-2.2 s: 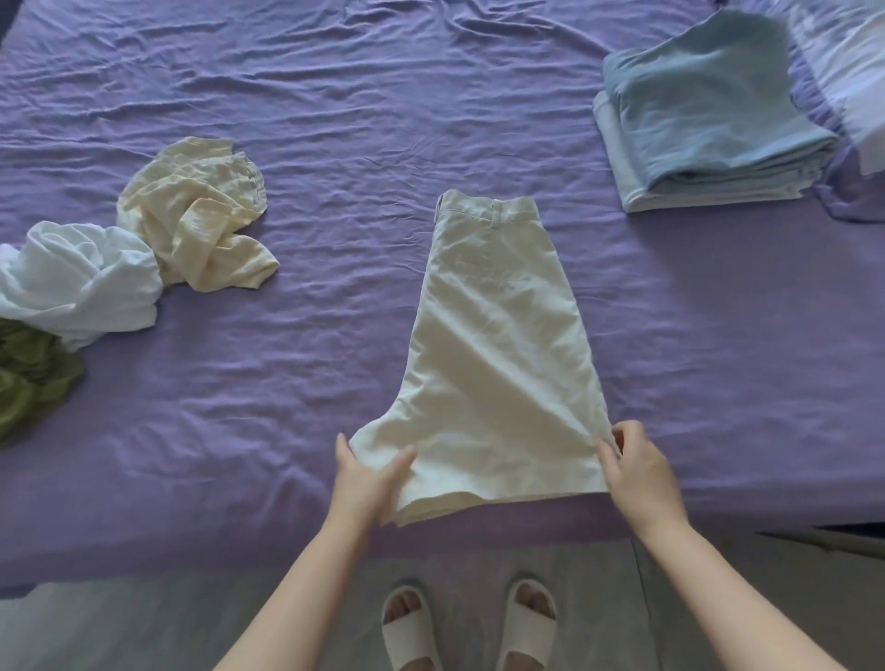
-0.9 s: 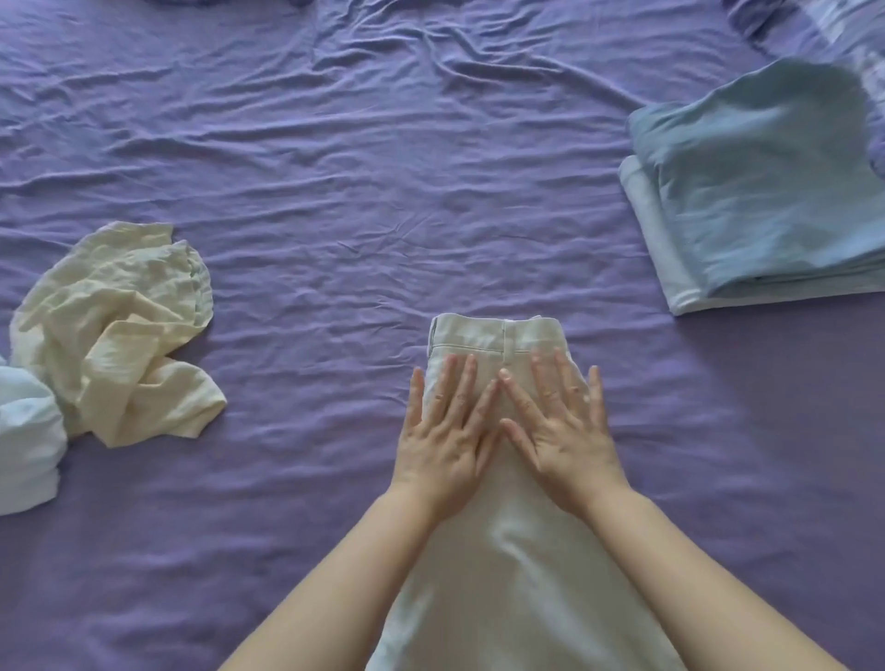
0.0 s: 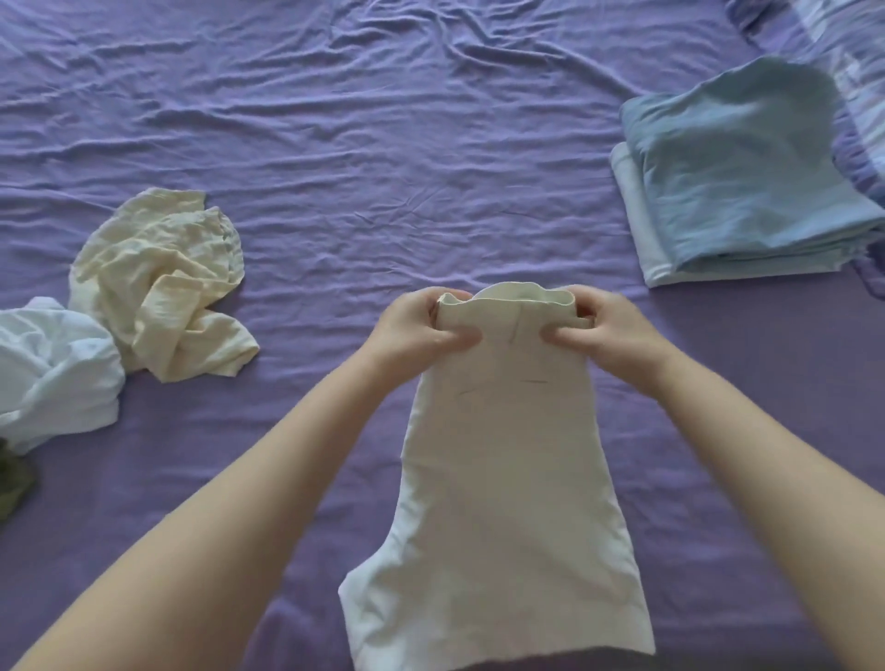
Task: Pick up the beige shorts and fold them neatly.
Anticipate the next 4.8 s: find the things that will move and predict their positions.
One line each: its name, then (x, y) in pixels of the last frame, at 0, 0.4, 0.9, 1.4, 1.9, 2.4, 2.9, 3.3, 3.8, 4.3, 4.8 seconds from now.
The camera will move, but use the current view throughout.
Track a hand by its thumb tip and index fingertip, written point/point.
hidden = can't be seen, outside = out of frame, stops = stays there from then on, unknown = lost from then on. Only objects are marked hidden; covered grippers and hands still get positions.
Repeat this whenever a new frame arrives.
beige shorts: (501, 477) (523, 560) (505, 560) (512, 560) (510, 554) (509, 558) (508, 558) (624, 374) (766, 187) (751, 168) (707, 171)
left hand: (480, 337)/(485, 307) (494, 611)/(524, 563) outside/(498, 636) (507, 561)/(495, 487) (536, 577)/(557, 501) (528, 554)/(515, 477) (449, 500)/(416, 493) (557, 302)/(529, 294) (727, 100)/(695, 114) (758, 123)/(742, 71) (748, 181)/(729, 147)
right hand: (543, 336)/(532, 310) (610, 572)/(616, 582) (556, 652)/(558, 633) (576, 531)/(602, 501) (605, 464)/(644, 433) (541, 498)/(555, 446) (566, 517)/(599, 507) (731, 327)/(758, 304) outside (820, 139)/(858, 93) (780, 180)/(773, 168)

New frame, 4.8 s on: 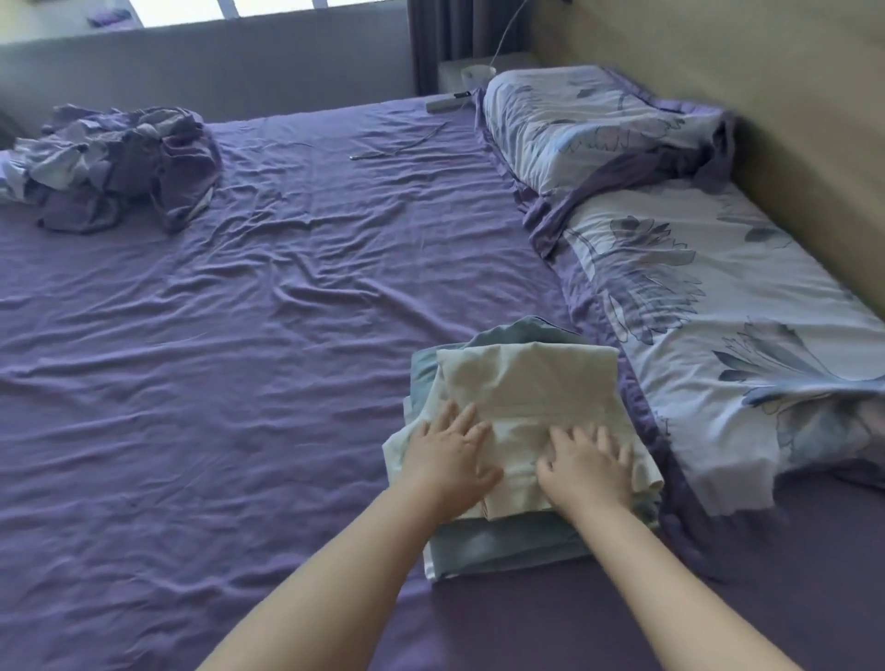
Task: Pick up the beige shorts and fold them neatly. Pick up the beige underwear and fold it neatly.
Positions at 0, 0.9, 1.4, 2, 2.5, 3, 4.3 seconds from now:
right hand: (544, 451)/(549, 426) outside unknown

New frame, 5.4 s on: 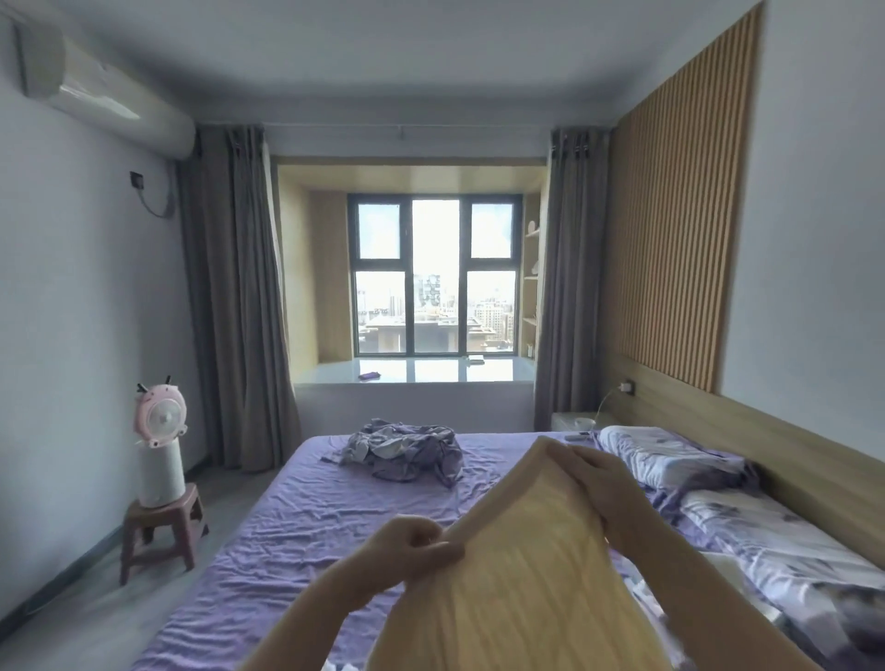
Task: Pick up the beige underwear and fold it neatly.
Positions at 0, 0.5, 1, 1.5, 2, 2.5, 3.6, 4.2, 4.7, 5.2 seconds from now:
pale yellow-beige underwear: (519, 581) (586, 597) (635, 592) (624, 599) (601, 577) (633, 606) (557, 552) (564, 605) outside outside
left hand: (464, 546)/(434, 566) (514, 538)/(474, 521) (615, 477)/(619, 471) (633, 474)/(629, 459) (601, 460)/(620, 444) (569, 484)/(584, 461) (521, 488)/(523, 483) (532, 607)/(530, 598) outside outside
right hand: (547, 445)/(543, 467) (704, 461)/(701, 479) (662, 470)/(668, 498) (644, 510)/(618, 493) (639, 527)/(641, 509) (645, 505)/(670, 509) (584, 496)/(585, 488) (594, 619)/(592, 607) outside (562, 670)/(562, 649)

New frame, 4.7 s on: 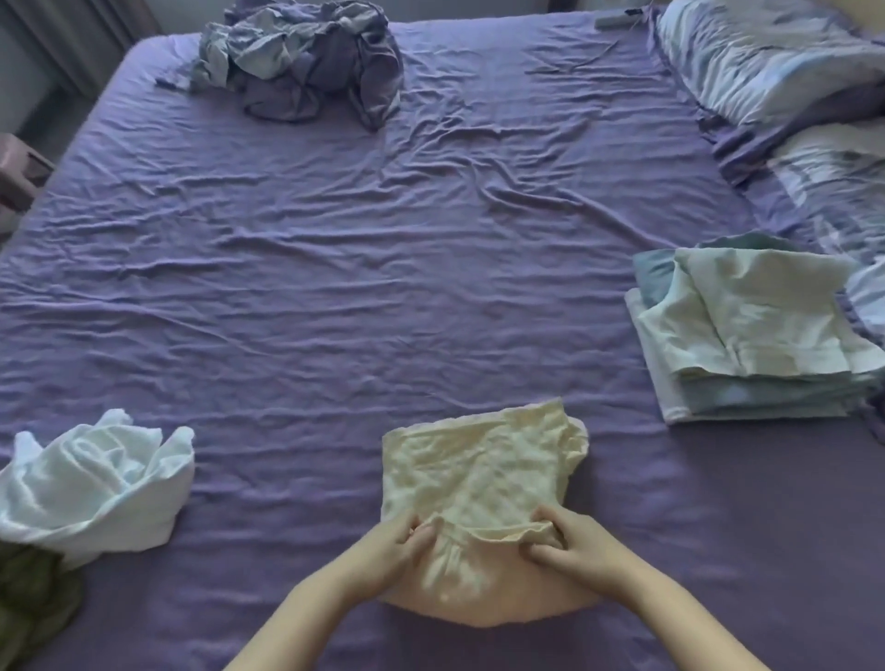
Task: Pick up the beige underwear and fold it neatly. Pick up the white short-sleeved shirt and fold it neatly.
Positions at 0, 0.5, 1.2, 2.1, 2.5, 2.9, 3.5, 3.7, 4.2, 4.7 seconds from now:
pale yellow-beige underwear: (484, 512) (473, 493) (481, 491) (510, 436) (645, 362) (764, 306) (735, 317) (746, 307) stops
left hand: (432, 522)/(420, 541) (415, 457)/(402, 448) (453, 490)/(439, 450) (451, 410)/(452, 421) (603, 324)/(609, 333) (733, 265)/(743, 270) (732, 341)/(717, 306) (706, 364)/(680, 351) (535, 515)/(509, 510) outside
right hand: (523, 548)/(535, 537) (495, 442)/(502, 410) (497, 486)/(505, 443) (577, 424)/(583, 392) (743, 339)/(749, 304) (879, 281)/(884, 248) (774, 343)/(771, 324) (761, 366)/(765, 346) (559, 524)/(561, 491) (268, 666)/(281, 643)

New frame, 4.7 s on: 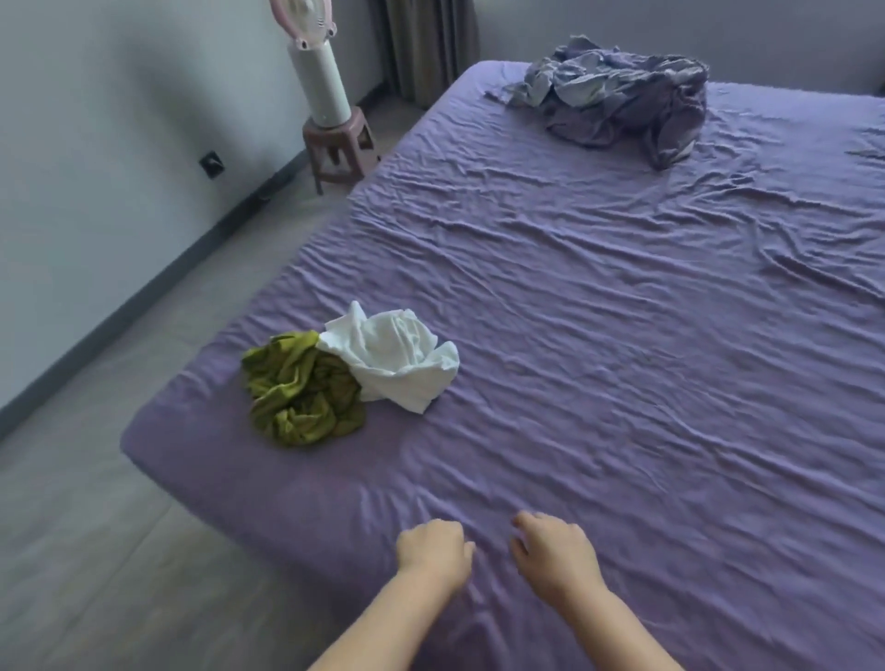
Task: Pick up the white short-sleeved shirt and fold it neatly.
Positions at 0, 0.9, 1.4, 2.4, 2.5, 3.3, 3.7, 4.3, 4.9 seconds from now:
white short-sleeved shirt: (393, 356) (393, 356) (393, 356) (379, 295) (382, 281) (595, 247) (675, 274) (629, 249) (457, 370)
left hand: (470, 535)/(454, 534) (304, 442)/(306, 441) (309, 343)/(316, 342) (341, 168)/(328, 169) (352, 112)/(329, 112) outside unknown
right hand: (514, 523)/(516, 516) (385, 432)/(399, 439) (356, 372)/(370, 370) (418, 234)/(425, 236) (421, 197)/(425, 197) outside outside unknown

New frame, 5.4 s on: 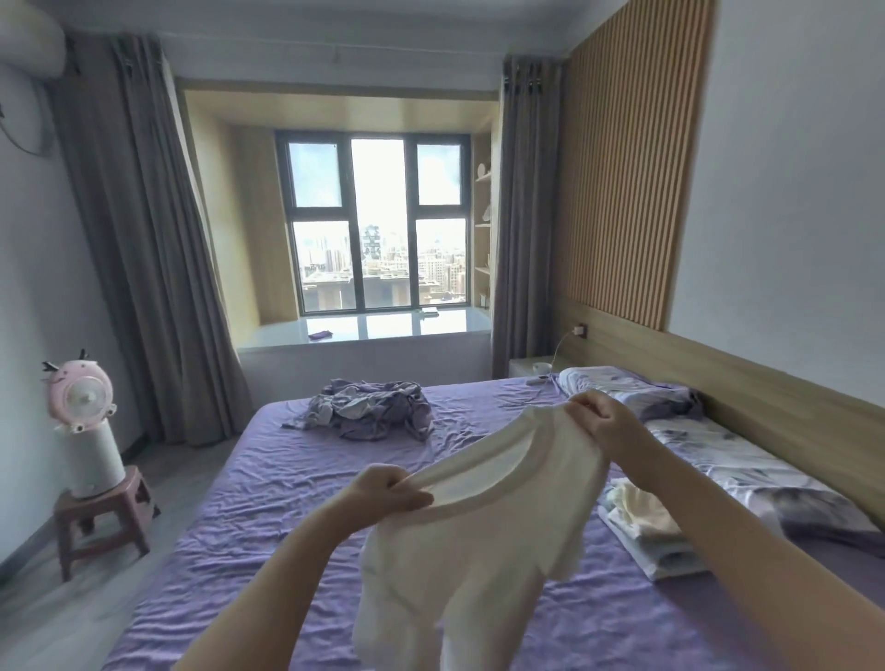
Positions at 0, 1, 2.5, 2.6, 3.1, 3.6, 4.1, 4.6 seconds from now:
white short-sleeved shirt: (477, 546) (709, 595) (548, 630) (542, 623) (517, 598) stops
left hand: (432, 497)/(398, 497) (577, 458)/(574, 476) (484, 563)/(482, 567) (480, 557)/(474, 569) (459, 545)/(453, 554) (460, 549)/(456, 547) (542, 565)/(533, 551) (555, 561)/(528, 540)
right hand: (563, 404)/(559, 412) (734, 431)/(786, 457) (580, 554)/(576, 559) (571, 551)/(566, 554) (532, 528)/(538, 535) (521, 541)/(525, 541) (565, 564)/(562, 554) (592, 572)/(586, 551)

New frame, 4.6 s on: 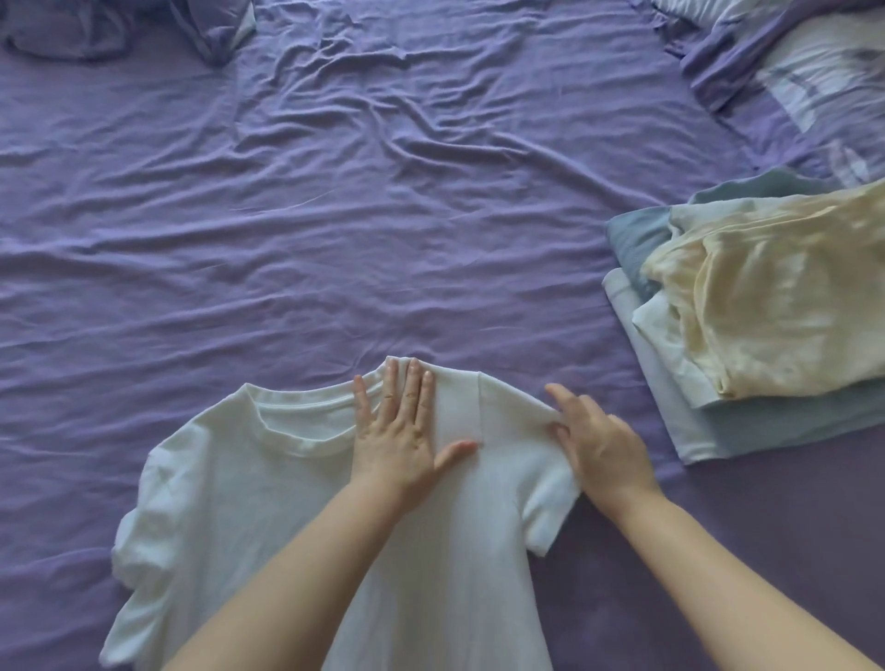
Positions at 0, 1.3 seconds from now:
white short-sleeved shirt: (353, 540) (344, 578)
left hand: (472, 434)/(422, 364) (167, 487)/(156, 467)
right hand: (556, 438)/(556, 392) (204, 532)/(206, 468)

